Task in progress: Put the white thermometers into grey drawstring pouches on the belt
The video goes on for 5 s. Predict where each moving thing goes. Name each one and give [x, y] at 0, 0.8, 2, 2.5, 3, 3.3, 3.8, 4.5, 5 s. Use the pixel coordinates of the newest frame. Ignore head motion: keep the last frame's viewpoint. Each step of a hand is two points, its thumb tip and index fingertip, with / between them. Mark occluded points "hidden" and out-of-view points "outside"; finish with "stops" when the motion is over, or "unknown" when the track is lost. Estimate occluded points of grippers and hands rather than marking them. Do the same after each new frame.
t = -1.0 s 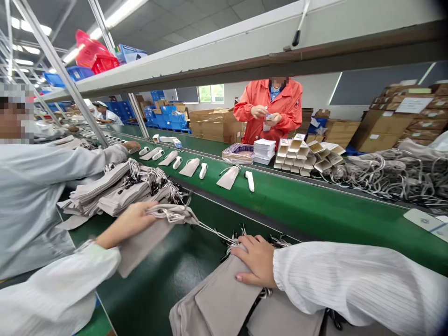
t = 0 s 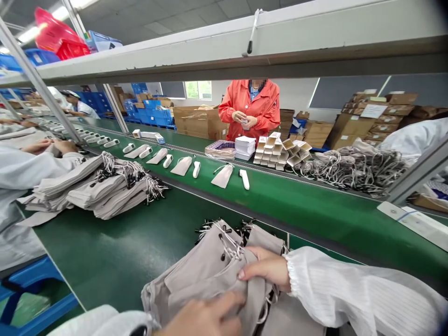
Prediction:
bunch of grey drawstring pouches: [224, 291] [241, 269] hidden hidden hidden hidden hidden hidden hidden
white thermometer: [244, 178] [244, 178] [244, 178] [244, 178] [304, 187] [349, 179] [410, 223] hidden hidden
grey drawstring pouch: hidden hidden outside outside outside outside [327, 308] [278, 285] [337, 293]
right hand: [240, 276]/[232, 261] [240, 259]/[231, 237] unknown

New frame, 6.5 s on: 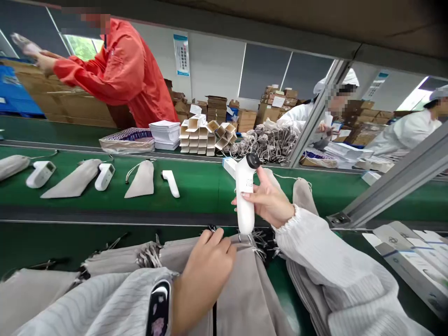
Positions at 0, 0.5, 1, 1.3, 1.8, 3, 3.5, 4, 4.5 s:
grey drawstring pouch: [245, 285] [216, 273] [244, 262] [232, 275] hidden [284, 195] [284, 195] hidden hidden
white thermometer: [171, 183] [171, 183] [171, 183] [171, 183] [171, 183] [224, 201] hidden hidden hidden
grey drawstring pouch: hidden hidden hidden hidden [243, 279] [220, 272] [210, 270] [280, 230] [333, 199]
white thermometer: [105, 176] [105, 176] [105, 176] [105, 176] [105, 176] [105, 176] [105, 176] [105, 176] [177, 178]
left hand: [225, 254]/[228, 263] [227, 206]/[226, 214] [229, 223]/[222, 246] [236, 223]/[250, 223] [235, 245]/[240, 233] [225, 207]/[218, 215] [218, 198]/[214, 227] [223, 236]/[230, 212] [222, 236]/[229, 242]
right hand: [244, 193]/[251, 158] [235, 195]/[233, 211] [267, 172]/[255, 172] [233, 221]/[218, 194] [232, 179]/[236, 169] [224, 198]/[223, 219] [249, 184]/[238, 184] unknown

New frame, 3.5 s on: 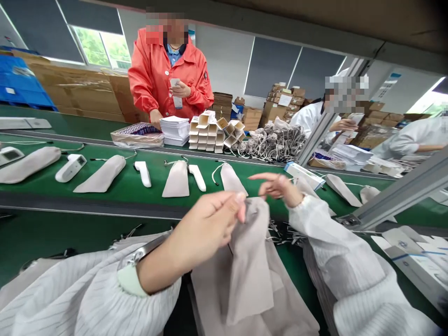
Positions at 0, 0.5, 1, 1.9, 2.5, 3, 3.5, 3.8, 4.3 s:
grey drawstring pouch: [250, 261] [314, 227] [364, 200] stops
white thermometer: [197, 176] [197, 176] [207, 174] hidden hidden hidden hidden hidden hidden
grey drawstring pouch: hidden hidden hidden [239, 268] [241, 274] [210, 275] [258, 272] [250, 277] [293, 184]
left hand: [246, 195]/[242, 222] [238, 232]/[244, 209] [239, 232]/[245, 237] [245, 225]/[236, 224] [252, 224]/[228, 228] [232, 185]/[226, 204] [242, 223]/[206, 248] [249, 220]/[247, 232] unknown

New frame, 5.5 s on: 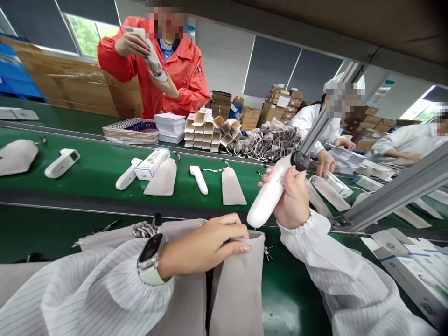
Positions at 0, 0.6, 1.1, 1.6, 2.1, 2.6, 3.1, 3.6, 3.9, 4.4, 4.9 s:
grey drawstring pouch: [239, 285] [273, 231] [281, 188] [321, 209] [321, 209] [321, 209] [321, 209] [321, 209] [321, 209] [321, 209] hidden
white thermometer: [199, 179] [199, 179] [199, 179] [222, 180] [242, 173] [226, 198] hidden hidden hidden hidden hidden
grey drawstring pouch: hidden [236, 291] [236, 291] [236, 291] [236, 291] [223, 271] [253, 244] [271, 188] [358, 191] stops
white thermometer: [127, 175] [127, 175] [127, 175] [127, 175] [127, 175] [127, 175] [127, 175] [127, 175] [127, 175] [205, 184] [185, 154]
grey drawstring pouch: hidden hidden hidden hidden hidden hidden hidden hidden [211, 283] [211, 283] [224, 268]
left hand: [247, 242]/[242, 251] [236, 227]/[215, 258] [240, 262]/[238, 257] [224, 244]/[230, 252] [230, 247]/[227, 255] [227, 207]/[223, 212] [229, 212]/[196, 232] [175, 242]/[187, 230] [214, 228]/[222, 224] [200, 238]/[205, 241] [217, 231]/[205, 234]
right hand: [288, 167]/[288, 165] [273, 179]/[257, 186] [272, 183]/[283, 176] [229, 187]/[232, 177] [258, 162]/[266, 139] [233, 183]/[221, 195] [266, 164]/[254, 175] [268, 168]/[271, 164] [240, 171]/[240, 168] [222, 175]/[226, 163] [242, 149]/[253, 135]

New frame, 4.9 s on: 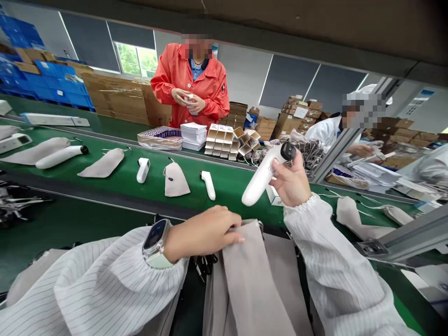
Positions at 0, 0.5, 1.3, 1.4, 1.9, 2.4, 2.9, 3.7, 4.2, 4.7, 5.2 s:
white thermometer: [265, 175] [253, 197] [283, 191] [285, 190] hidden hidden hidden hidden hidden hidden hidden
grey drawstring pouch: [252, 280] [260, 283] [236, 278] [241, 273] [207, 281] [258, 280] [255, 304] [285, 306] stops
white thermometer: [208, 184] [208, 184] [208, 184] [208, 184] [208, 184] [208, 184] [208, 184] [276, 190] [266, 195] [264, 196] [249, 211]
grey drawstring pouch: hidden hidden hidden hidden hidden hidden hidden [249, 267] [249, 267] [257, 241] [247, 241]
left hand: [245, 241]/[233, 243] [241, 248]/[232, 252] [248, 218]/[236, 220] [247, 210]/[234, 212] [241, 200]/[232, 204] [241, 206]/[236, 221] unknown
right hand: [272, 162]/[282, 149] [245, 213]/[243, 203] [269, 176]/[273, 174] [264, 179]/[265, 180] [221, 246]/[219, 235] [253, 206]/[246, 205] [289, 294]/[293, 286] [273, 189]/[280, 177] [266, 187]/[272, 167] [266, 187]/[271, 176] [250, 204]/[242, 213]

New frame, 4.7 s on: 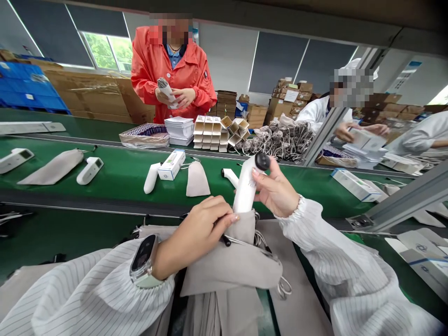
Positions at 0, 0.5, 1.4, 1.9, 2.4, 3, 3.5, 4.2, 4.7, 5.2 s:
grey drawstring pouch: [234, 268] [234, 268] [234, 268] [234, 268] [234, 268] [271, 272] [273, 285] [273, 286] [309, 197] hidden
white thermometer: [247, 185] [236, 201] hidden hidden hidden hidden hidden hidden hidden hidden
grey drawstring pouch: [242, 231] [231, 232] [247, 243] [250, 235] [239, 263] [269, 231] [264, 250] [254, 265] [320, 173] hidden
white thermometer: [230, 176] [230, 176] [230, 176] [268, 179] [253, 236] [277, 199] [254, 219] [244, 236] [340, 132] [273, 168]
left hand: [235, 214]/[230, 227] [229, 204]/[224, 217] [235, 212]/[226, 232] [241, 281]/[252, 302] [231, 235]/[230, 242] [233, 230]/[232, 236] [229, 225]/[241, 224] [234, 231]/[247, 225] [209, 240]/[222, 242] [207, 244]/[215, 242]
right hand: [248, 175]/[254, 164] [233, 195]/[229, 204] [272, 167]/[271, 177] [267, 189]/[270, 176] [264, 263]/[247, 236] [286, 208]/[282, 202] [269, 229]/[264, 222] [254, 238]/[251, 233] [332, 150]/[341, 145] [278, 175]/[285, 171]

